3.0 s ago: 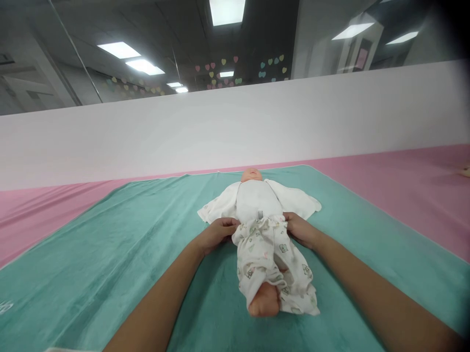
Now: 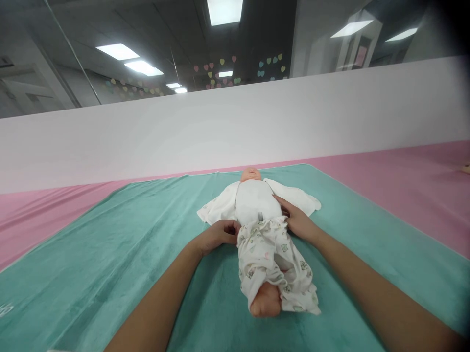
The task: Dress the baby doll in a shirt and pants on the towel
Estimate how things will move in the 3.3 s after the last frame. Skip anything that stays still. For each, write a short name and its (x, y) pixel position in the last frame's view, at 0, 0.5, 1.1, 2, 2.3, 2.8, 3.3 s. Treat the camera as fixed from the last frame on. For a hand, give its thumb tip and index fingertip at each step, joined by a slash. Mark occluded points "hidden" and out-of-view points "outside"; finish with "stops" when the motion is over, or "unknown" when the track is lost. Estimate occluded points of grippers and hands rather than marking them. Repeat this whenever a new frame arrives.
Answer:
left hand: (241, 244)/(243, 236) (242, 243)/(242, 237) (243, 241)/(243, 235) (241, 229)/(237, 228) (241, 225)/(235, 226) (236, 222)/(238, 219) (238, 223)/(240, 216)

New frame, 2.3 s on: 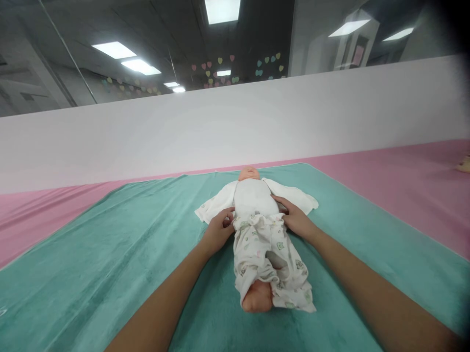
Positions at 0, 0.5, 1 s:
left hand: (238, 224)/(232, 226) (234, 221)/(235, 219) (235, 223)/(237, 216)

